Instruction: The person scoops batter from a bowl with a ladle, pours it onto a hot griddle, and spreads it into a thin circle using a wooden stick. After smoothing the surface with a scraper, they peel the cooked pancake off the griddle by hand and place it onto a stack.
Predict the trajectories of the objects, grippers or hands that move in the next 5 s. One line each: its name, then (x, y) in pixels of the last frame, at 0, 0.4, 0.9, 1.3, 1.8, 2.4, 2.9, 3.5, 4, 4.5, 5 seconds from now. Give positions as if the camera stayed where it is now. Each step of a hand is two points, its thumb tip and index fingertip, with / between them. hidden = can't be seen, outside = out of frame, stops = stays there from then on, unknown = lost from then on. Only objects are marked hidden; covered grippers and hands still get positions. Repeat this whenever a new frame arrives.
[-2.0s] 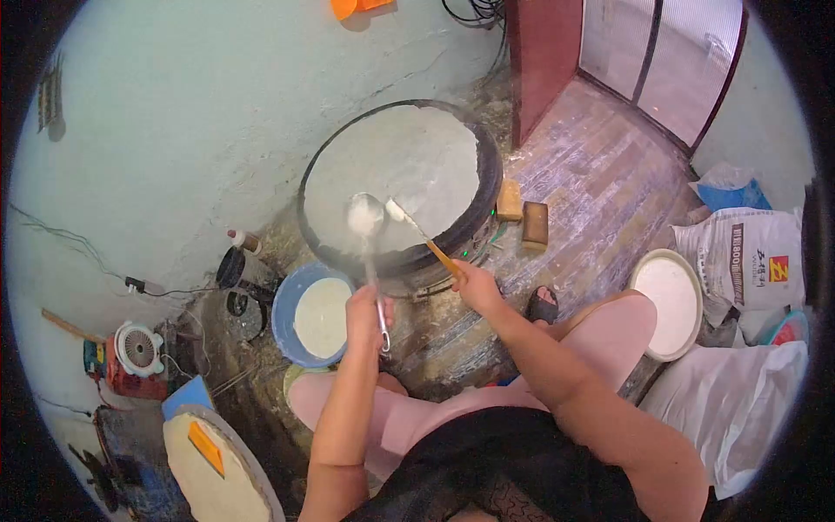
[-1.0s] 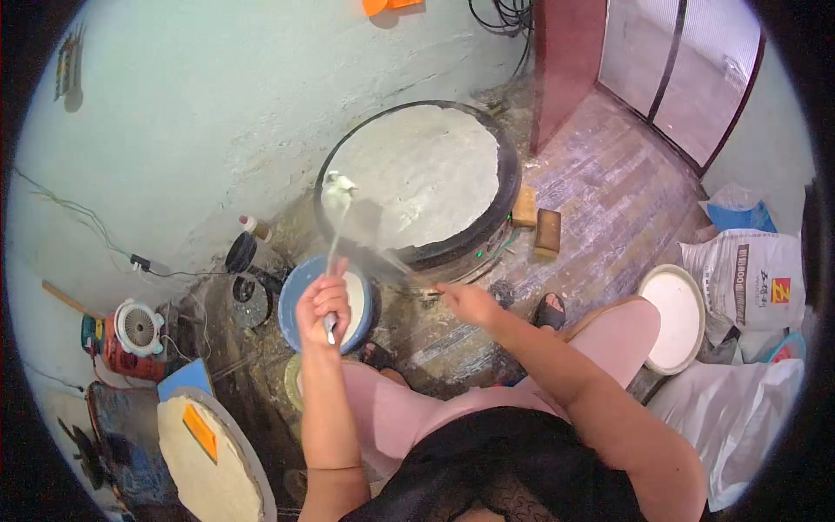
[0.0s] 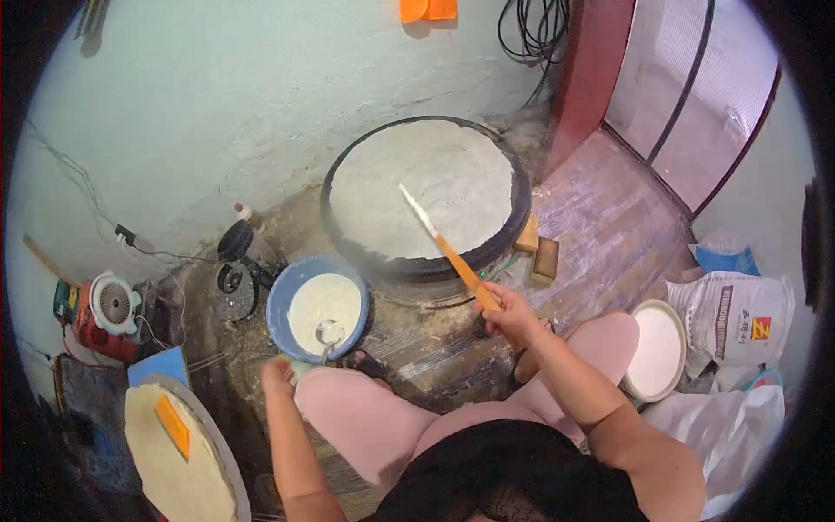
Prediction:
long wooden spreading stick: (446, 248) (481, 209) (492, 195) (479, 191) (484, 190) (453, 205) (481, 201) (491, 215) (485, 202) (477, 220) (417, 201)
left hand: (284, 356)/(290, 353) (302, 264)/(310, 258) (341, 260)/(353, 256) (343, 261)/(356, 256) (346, 261)/(357, 257) (340, 262)/(352, 258) (341, 265)/(355, 260) (342, 264)/(356, 260) (346, 264)/(358, 261) (349, 269)/(362, 264) (342, 264)/(356, 260)
right hand: (486, 316)/(484, 282) (500, 258)/(502, 240) (508, 223)/(506, 211) (509, 218)/(505, 211) (508, 218)/(503, 209) (480, 239)/(477, 230) (496, 242)/(492, 233) (514, 243)/(507, 236) (499, 242)/(498, 233) (503, 251)/(498, 244) (434, 225)/(431, 213)

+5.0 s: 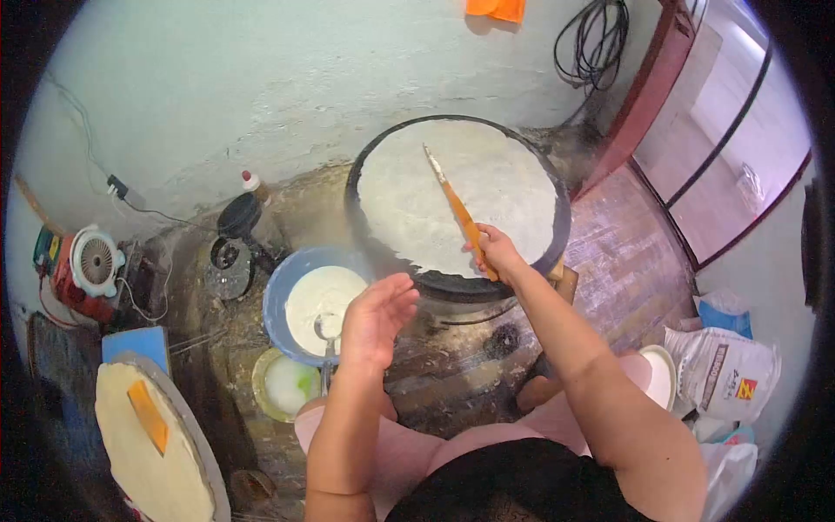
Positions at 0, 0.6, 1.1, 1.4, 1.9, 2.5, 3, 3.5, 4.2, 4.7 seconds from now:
long wooden spreading stick: (458, 209) (460, 172) (416, 216) (439, 209) (432, 200) (359, 288) (353, 306) stops
orange scraper: (147, 416) (147, 416) (147, 416) (147, 416) (147, 416) (147, 416) (147, 416) (147, 416) (146, 408) (120, 377)
left hand: (393, 283)/(406, 278) (391, 284)/(405, 279) (399, 285)/(412, 281) (398, 282)/(412, 279) (396, 285)/(410, 279) (410, 286)/(424, 280) (356, 278)/(374, 267) (169, 396)/(160, 393) (168, 435)/(169, 441) (134, 419)/(134, 421)
right hand: (481, 242)/(477, 227) (477, 208)/(479, 204) (464, 241)/(455, 235) (465, 234)/(457, 228) (457, 240)/(457, 235) (396, 335)/(392, 327) (426, 384)/(424, 382) (475, 393)/(470, 389) (480, 399)/(477, 394) (450, 379)/(449, 369)

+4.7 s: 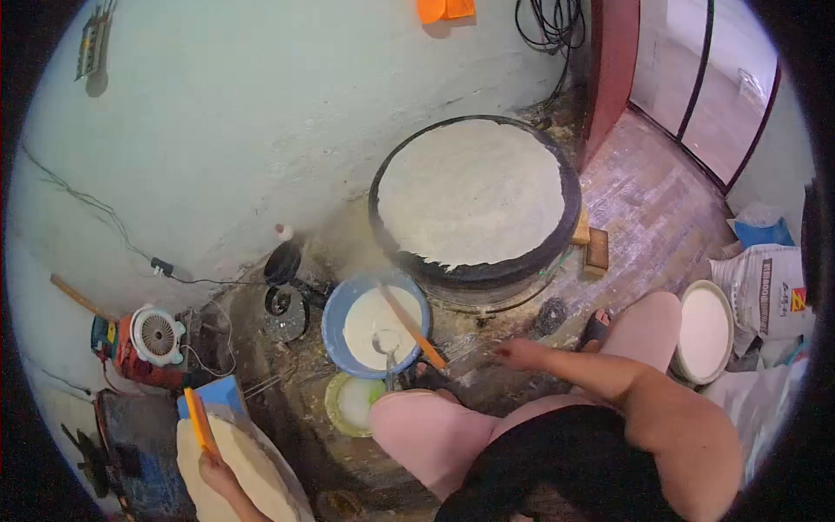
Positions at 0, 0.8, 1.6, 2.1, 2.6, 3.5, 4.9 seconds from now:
orange scraper: (200, 422) (566, 190) hidden hidden (359, 192) (585, 162) (509, 315)
large thin pancake: (470, 192) (470, 192) (470, 192) (470, 192) (470, 192) (470, 192) (464, 172)
left hand: (216, 455)/(216, 457) (390, 390)/(374, 371) unknown
right hand: (501, 362)/(499, 353) (572, 192)/(585, 172) unknown

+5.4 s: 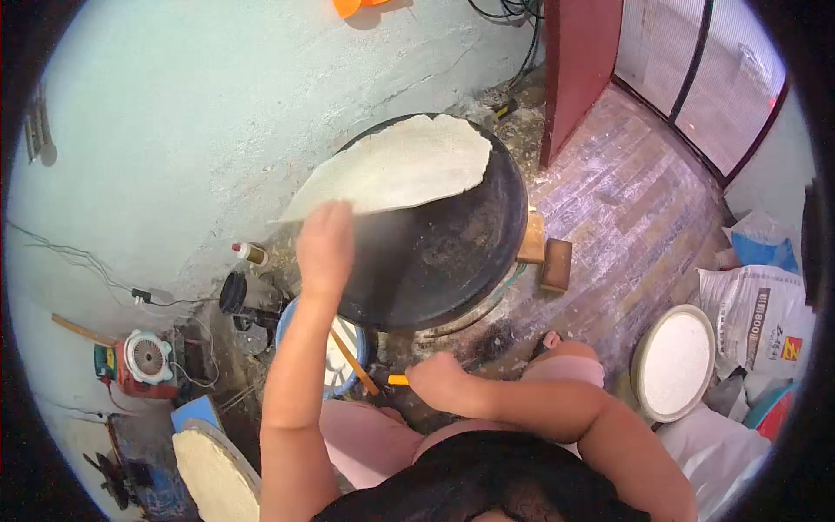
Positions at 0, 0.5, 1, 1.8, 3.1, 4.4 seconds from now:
orange scraper: (399, 380) (401, 384) (401, 380) (396, 387) (406, 392) (412, 392)
large thin pancake: (394, 167) (396, 234) (371, 236) (391, 209) (407, 225) (408, 224)
left hand: (348, 222)/(350, 209) (360, 320)/(351, 306) (279, 275)/(278, 275) (457, 244)/(451, 234) (420, 290)/(400, 271) (345, 334)/(340, 325)
right hand: (429, 385)/(426, 380) (428, 388)/(427, 383) (428, 386)/(428, 383) (424, 390)/(425, 387) (434, 394)/(435, 391) (436, 396)/(439, 392)

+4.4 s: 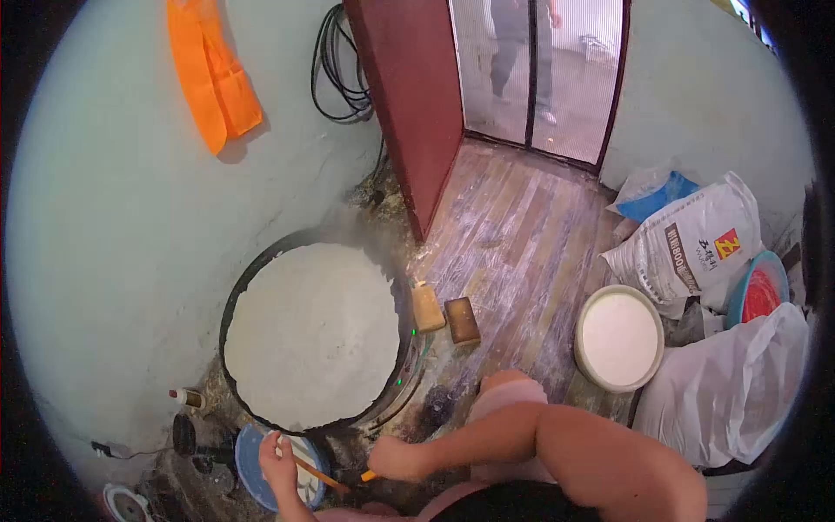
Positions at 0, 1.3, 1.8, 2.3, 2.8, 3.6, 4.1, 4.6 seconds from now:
orange scraper: (369, 475) (375, 475) (364, 472) (396, 471) (384, 476) (424, 455) (414, 411) (278, 455)
large thin pancake: (312, 335) (312, 335) (312, 335) (312, 335) (313, 333) (310, 339) (297, 370) (233, 448)
left hand: (289, 442)/(281, 437) (299, 439)/(290, 433) (329, 439)/(306, 417) (357, 423)/(346, 392) (349, 418)/(347, 405) (306, 424)/(305, 417) (260, 458)/(257, 450) (153, 486)/(157, 484)
right hand: (392, 470)/(394, 467) (394, 478)/(407, 469) (394, 470)/(388, 464) (400, 468)/(399, 460) (404, 469)/(398, 460) (402, 421)/(413, 418) (405, 373)/(410, 323) (239, 411)/(232, 404)

